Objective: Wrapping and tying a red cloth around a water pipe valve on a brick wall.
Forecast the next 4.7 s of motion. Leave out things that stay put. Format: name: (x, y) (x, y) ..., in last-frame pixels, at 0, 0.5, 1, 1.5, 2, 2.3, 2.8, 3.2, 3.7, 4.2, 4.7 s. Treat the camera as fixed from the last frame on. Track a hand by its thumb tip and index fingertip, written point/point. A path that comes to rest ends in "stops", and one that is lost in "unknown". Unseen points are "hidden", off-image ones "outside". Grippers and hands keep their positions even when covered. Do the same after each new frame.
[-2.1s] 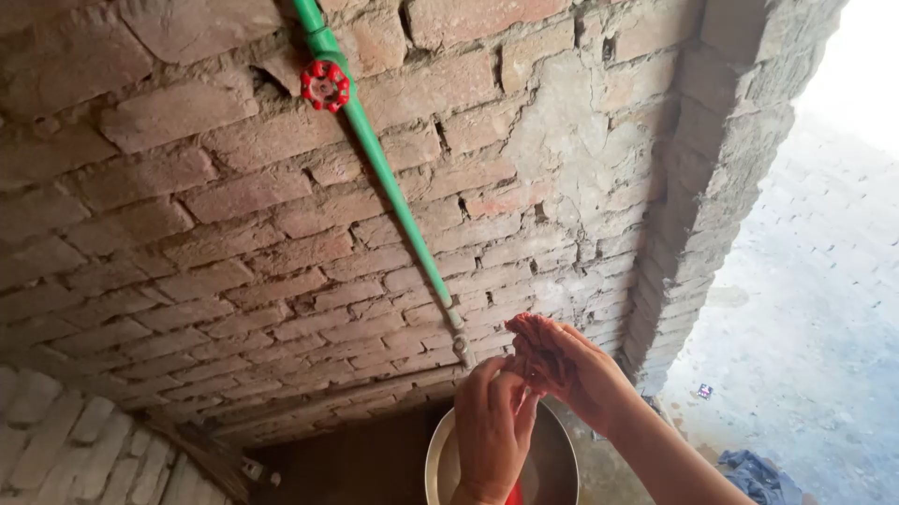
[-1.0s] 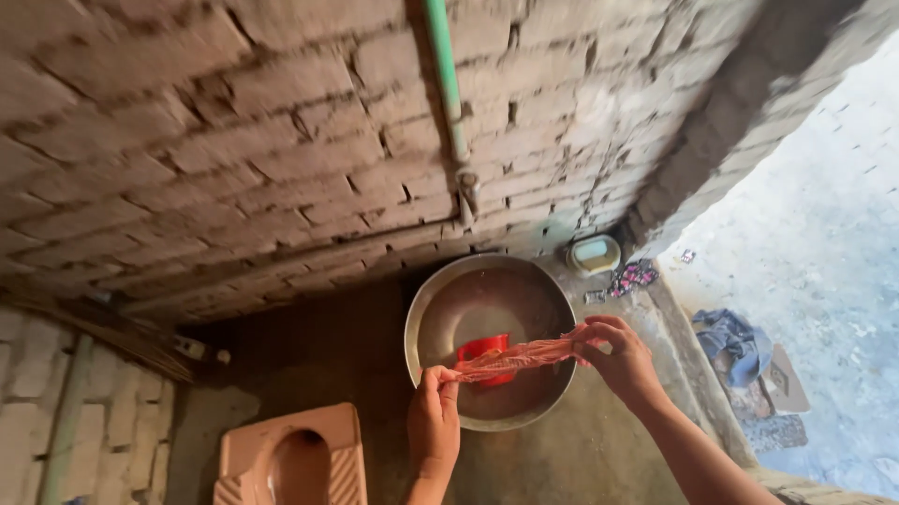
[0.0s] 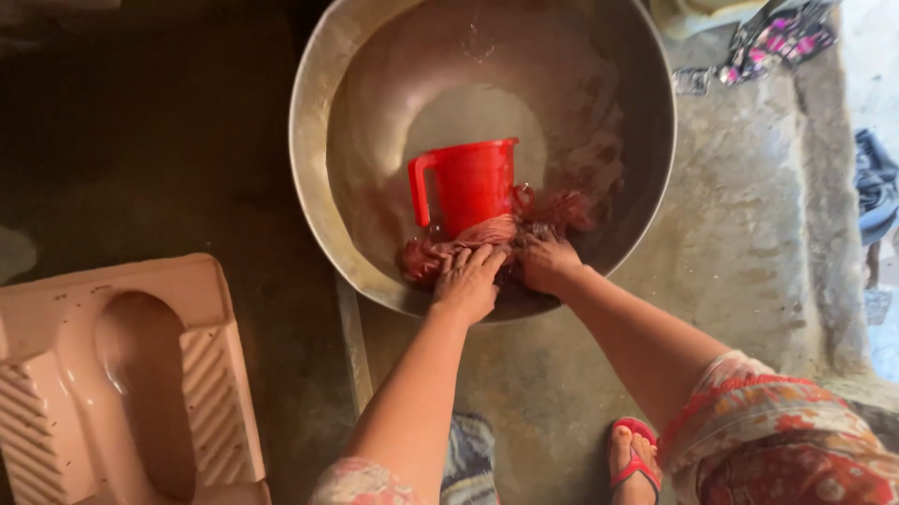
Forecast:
red cloth: (494, 236) (483, 289) (479, 257) (483, 264) (521, 278) (558, 420) (684, 482) hidden hidden hidden outside
left hand: (484, 278)/(496, 248) (448, 313)/(450, 298) (456, 290)/(462, 267) (471, 298)/(462, 282) (469, 352)/(461, 319) (497, 376)/(462, 313) outside/(544, 455) unknown
right hand: (516, 267)/(507, 243) (535, 298)/(524, 292) (491, 276)/(486, 269) (493, 287)/(498, 283) (546, 295)/(532, 297) (578, 407)/(555, 377) outside outside unknown

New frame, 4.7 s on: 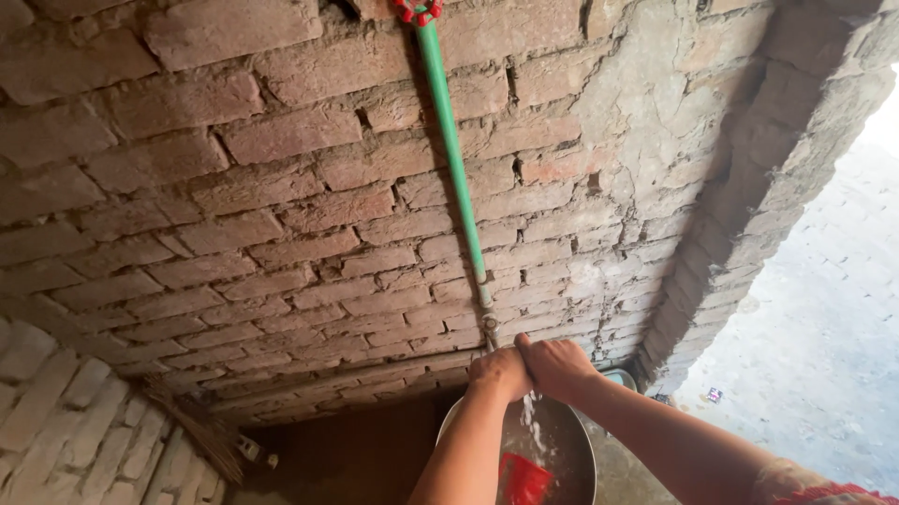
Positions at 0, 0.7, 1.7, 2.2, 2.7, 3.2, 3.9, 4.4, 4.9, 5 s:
red cloth: (525, 370) (515, 344) (509, 373) (507, 376) (480, 374) (520, 400) (638, 367) (599, 262) (493, 245) (480, 240)
left hand: (523, 376)/(514, 370) (523, 322)/(520, 307) (515, 381)/(508, 384) (520, 389)/(515, 396) (505, 400)/(499, 386) (492, 397)/(510, 394) (598, 322)/(593, 329) (568, 231)/(581, 230) (469, 241)/(469, 227) (452, 235)/(444, 221)
right hand: (533, 370)/(529, 345) (521, 374)/(537, 360) (512, 364)/(497, 343) (507, 366)/(495, 350) (579, 363)/(578, 326) (558, 384)/(557, 387) (674, 347)/(663, 345) (632, 253)/(588, 269) (538, 230)/(512, 243) (521, 213)/(491, 215)

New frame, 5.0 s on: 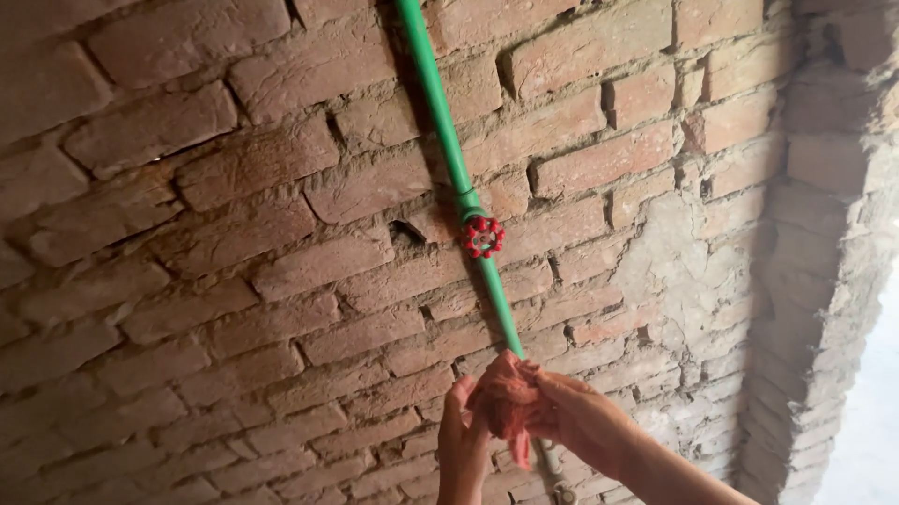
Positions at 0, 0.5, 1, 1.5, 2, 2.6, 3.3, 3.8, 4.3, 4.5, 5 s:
red cloth: (510, 401) (502, 373) (494, 308) (520, 269) (520, 271) (524, 291) (494, 334) (510, 312) (504, 305) (497, 293) (503, 287)
left hand: (481, 397)/(470, 379) (478, 354)/(503, 354) (456, 305)/(460, 283) (468, 307)/(471, 283) stops
right hand: (546, 376)/(518, 378) (510, 369)/(516, 358) (500, 317)/(518, 299) (487, 278)/(503, 254) (492, 282)/(504, 266) (500, 306)/(516, 286) (493, 354)/(499, 312) (516, 301)/(529, 290) (488, 322)/(497, 299) (486, 312)/(488, 287) (487, 306)/(482, 280)

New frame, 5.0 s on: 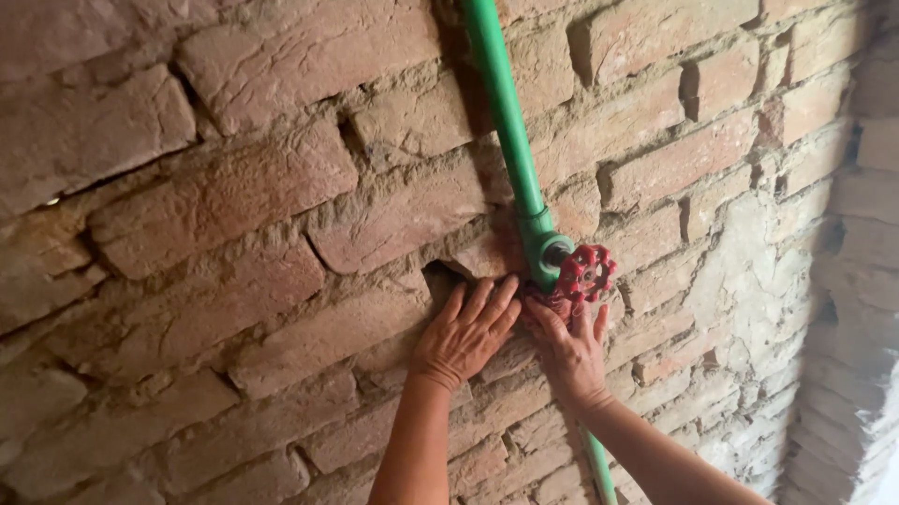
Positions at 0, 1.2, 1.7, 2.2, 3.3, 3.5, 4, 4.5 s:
red cloth: (558, 304) (580, 366) (580, 350) (556, 307) (567, 353) (568, 351) (557, 316) (540, 299)
right hand: (537, 333)/(530, 299) (560, 402)/(555, 368) (559, 388)/(556, 348) (544, 338)/(534, 295) (554, 385)/(541, 351) (560, 384)/(544, 347) (549, 349)/(534, 309) (544, 320)/(524, 280)

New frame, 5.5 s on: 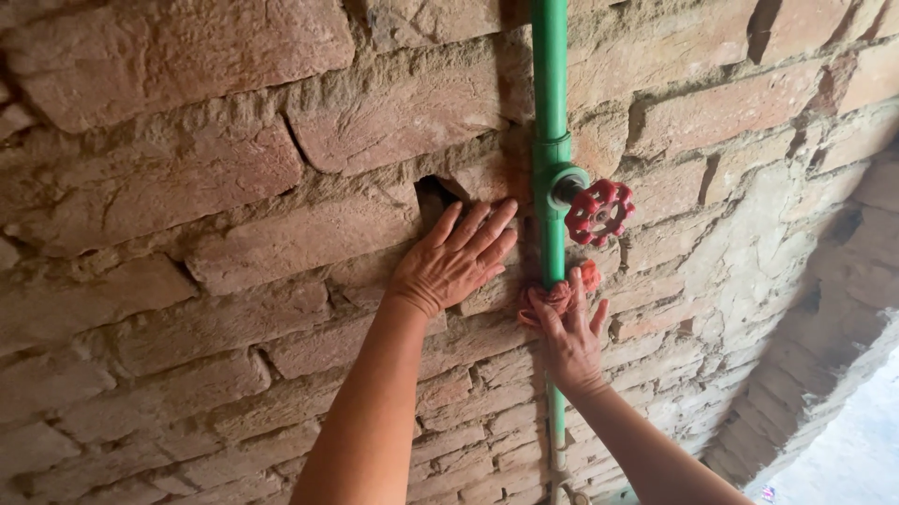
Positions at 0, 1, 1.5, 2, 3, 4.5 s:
red cloth: (560, 293) (569, 289) (567, 273) (565, 266) (559, 269) (563, 290)
right hand: (543, 322)/(533, 290) (563, 292)/(566, 262) (565, 276)/(570, 254) (558, 271)/(564, 257) (557, 277)/(561, 262) (546, 308)/(551, 294)

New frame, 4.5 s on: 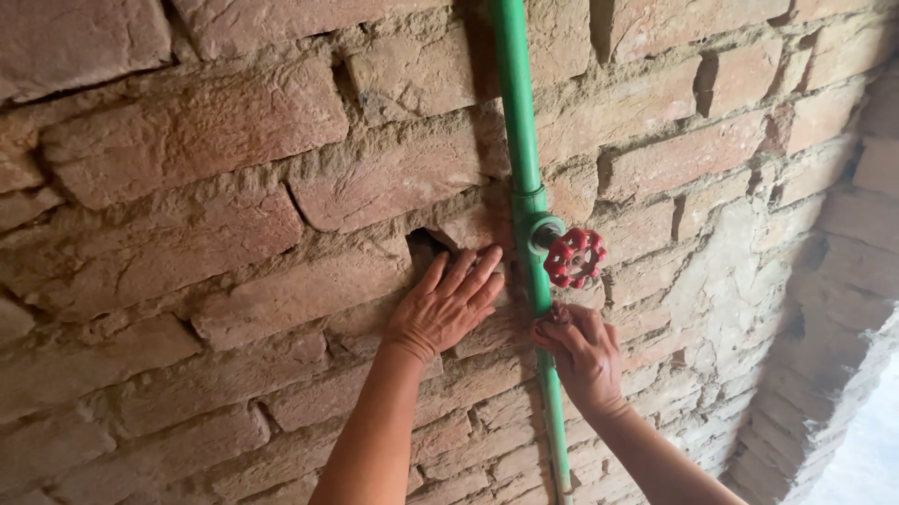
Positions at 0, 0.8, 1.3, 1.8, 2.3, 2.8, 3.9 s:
red cloth: (555, 320) (558, 365) (582, 412) (579, 397) (572, 364) (567, 331) (569, 345)
right hand: (541, 338)/(544, 324) (547, 383)/(553, 372) (582, 397)/(587, 382) (574, 381)/(572, 375) (566, 355)/(572, 344) (565, 342)/(572, 322) (565, 344)/(570, 332)

